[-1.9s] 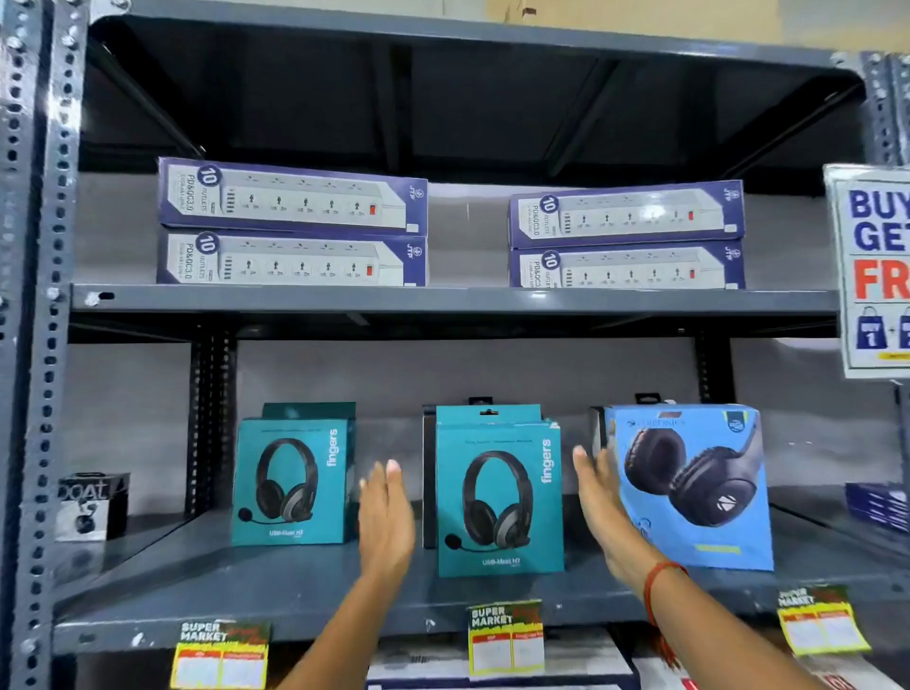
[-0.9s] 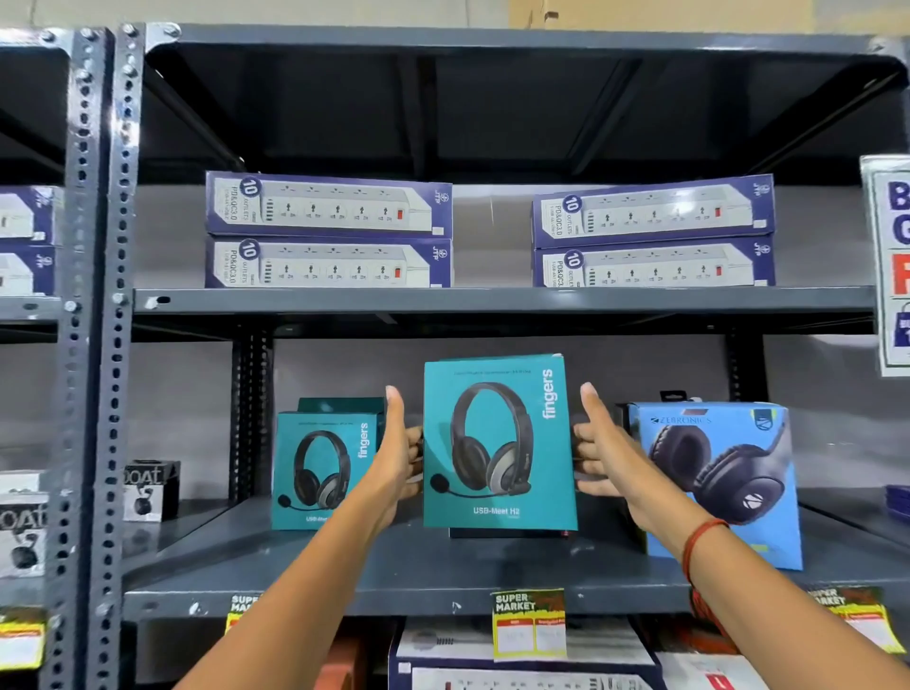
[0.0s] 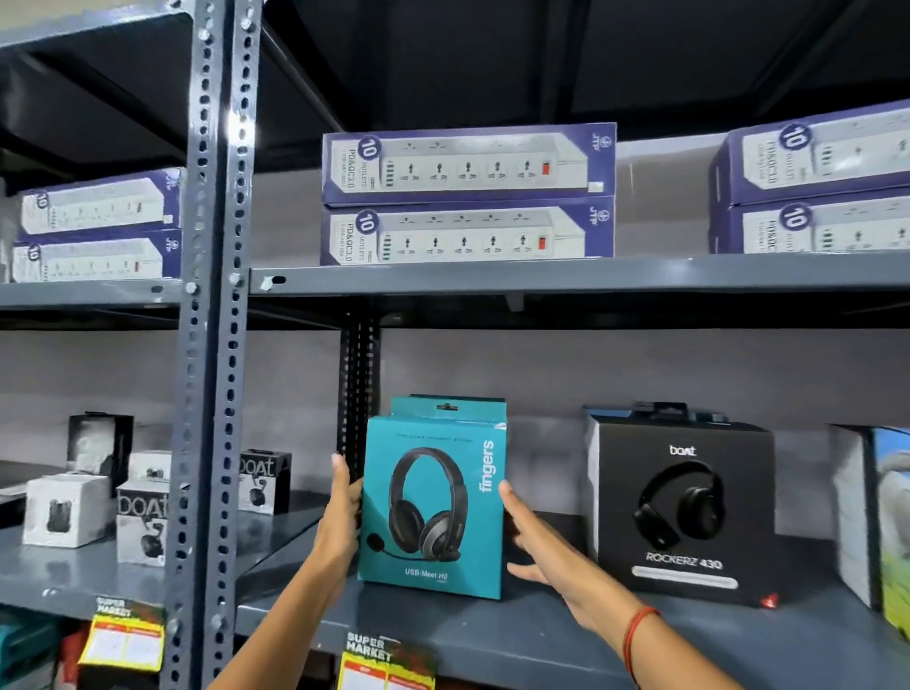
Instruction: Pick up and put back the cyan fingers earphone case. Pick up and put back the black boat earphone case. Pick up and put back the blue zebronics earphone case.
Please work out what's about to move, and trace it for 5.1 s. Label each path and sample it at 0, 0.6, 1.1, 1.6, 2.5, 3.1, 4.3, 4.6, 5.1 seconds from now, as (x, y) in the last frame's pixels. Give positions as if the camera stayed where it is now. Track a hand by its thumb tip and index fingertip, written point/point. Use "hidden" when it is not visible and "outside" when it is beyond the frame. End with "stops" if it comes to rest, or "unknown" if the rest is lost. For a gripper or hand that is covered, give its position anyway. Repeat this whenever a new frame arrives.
black boAt Rockerz headphone box: (684, 509) (684, 509) (684, 509) (715, 490) (545, 543) stops
blue Zebronics headphone box: (884, 526) (884, 526) (884, 526) (884, 526) (884, 526) (884, 526) outside outside (826, 498)
left hand: (342, 459)/(383, 479) (480, 357)/(464, 346) (584, 457)/(581, 477) (609, 408)/(673, 465) (446, 494)/(427, 524) (557, 376)/(507, 347) (895, 492)/outside (834, 386)/outside (709, 428)/(711, 469)
right hand: (500, 482)/(493, 474) (664, 402)/(657, 389) (797, 483)/(771, 477) (846, 441)/(793, 464) (663, 495)/(619, 491) (740, 426)/(705, 419) outside outside outside

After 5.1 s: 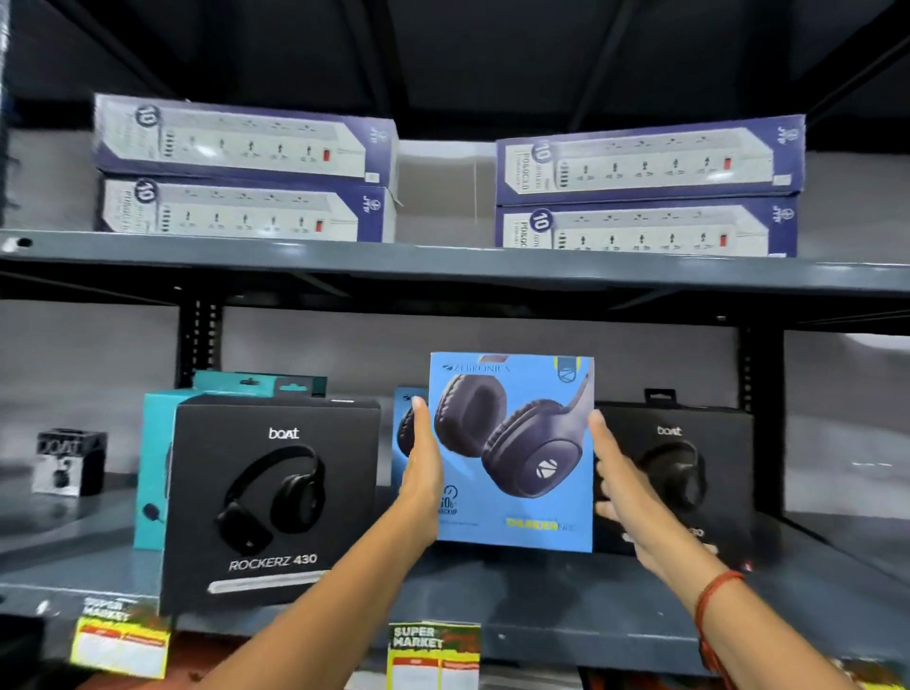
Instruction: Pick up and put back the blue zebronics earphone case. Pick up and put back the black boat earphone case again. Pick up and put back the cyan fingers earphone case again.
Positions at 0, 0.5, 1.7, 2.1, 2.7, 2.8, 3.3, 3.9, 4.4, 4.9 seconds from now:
cyan Fingers headset box: (156, 462) (156, 462) (156, 462) (156, 462) (156, 462) (156, 462) (156, 462) (156, 462) (156, 462) (178, 467)
black boAt Rockerz headphone box: (270, 505) (270, 505) (280, 501) (289, 445) (581, 440) (637, 464) (679, 504) stops
blue Zebronics headphone box: (510, 451) (462, 470) (448, 469) stops
left hand: (424, 394)/(461, 434) (374, 430)/(389, 449) (154, 469)/(194, 494) (141, 371)/(208, 424) (480, 390)/(490, 423) (538, 416)/(528, 436) (600, 459)/(584, 466) (421, 390)/(419, 369) (110, 427)/(156, 441) (146, 425)/(199, 449)
right hand: (597, 409)/(570, 429) (522, 443)/(508, 446) (357, 467)/(372, 478) (388, 399)/(377, 446) (704, 418)/(694, 444) (763, 441)/(739, 459) (781, 483)/(768, 495) (583, 399)/(611, 355) (303, 433)/(325, 447) (291, 428)/(251, 451)

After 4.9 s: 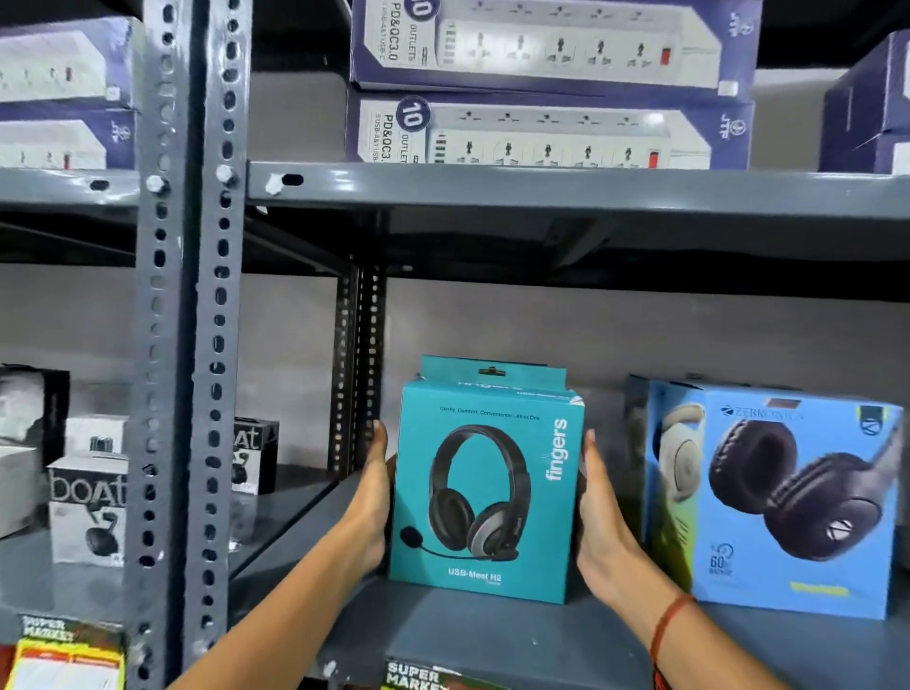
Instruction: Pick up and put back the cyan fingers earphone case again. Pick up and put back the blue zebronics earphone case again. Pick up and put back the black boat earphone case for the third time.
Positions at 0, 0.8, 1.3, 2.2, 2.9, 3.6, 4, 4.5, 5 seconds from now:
cyan Fingers headset box: (485, 491) (484, 495) (434, 487) stops
blue Zebronics headphone box: (795, 501) (795, 501) (795, 501) (783, 499) (811, 524) stops
left hand: (376, 423)/(440, 455) (374, 420)/(415, 441) (797, 503)/(672, 396) (743, 503)/(704, 488) (766, 531)/(722, 505) (873, 470)/(777, 387) outside outside outside
right hand: (584, 437)/(522, 463) (609, 443)/(558, 438) outside (823, 519)/(797, 477) (870, 555)/(831, 505) outside outside outside outside

